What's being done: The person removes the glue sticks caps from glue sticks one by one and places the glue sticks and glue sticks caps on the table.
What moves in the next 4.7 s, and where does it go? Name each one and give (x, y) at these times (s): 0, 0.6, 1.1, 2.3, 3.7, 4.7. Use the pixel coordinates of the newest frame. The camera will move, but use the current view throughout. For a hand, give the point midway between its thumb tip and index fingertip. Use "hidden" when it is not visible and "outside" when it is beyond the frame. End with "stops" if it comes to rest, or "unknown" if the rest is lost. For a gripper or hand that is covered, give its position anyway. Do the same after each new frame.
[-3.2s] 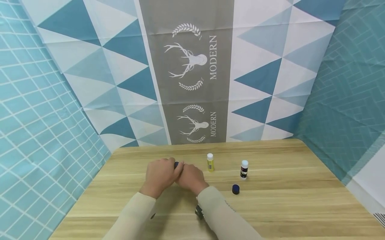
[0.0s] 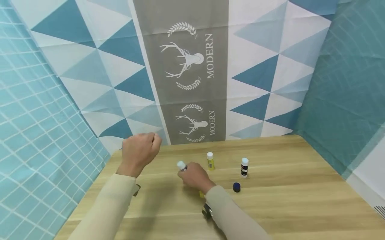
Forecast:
glue stick with dark label: (183, 167) (185, 165) (182, 163) (175, 162) (176, 163) (177, 165)
dark blue glue stick cap: hidden (150, 152) (147, 162) (150, 187) (152, 200) (161, 202)
left hand: (145, 142) (144, 155) (146, 166) (152, 191) (158, 202) (165, 207)
right hand: (177, 175) (180, 175) (175, 175) (168, 170) (171, 171) (172, 176)

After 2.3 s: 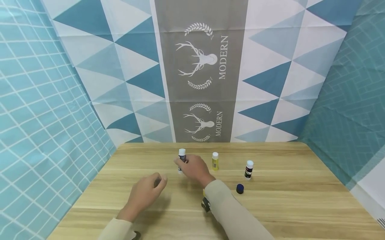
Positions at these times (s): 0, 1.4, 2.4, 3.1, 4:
dark blue glue stick cap: (157, 182) (158, 194) (167, 197) (171, 191) hidden
left hand: (159, 185) (164, 197) (170, 202) (171, 195) unknown
right hand: (175, 166) (177, 168) (178, 173) (186, 175) unknown

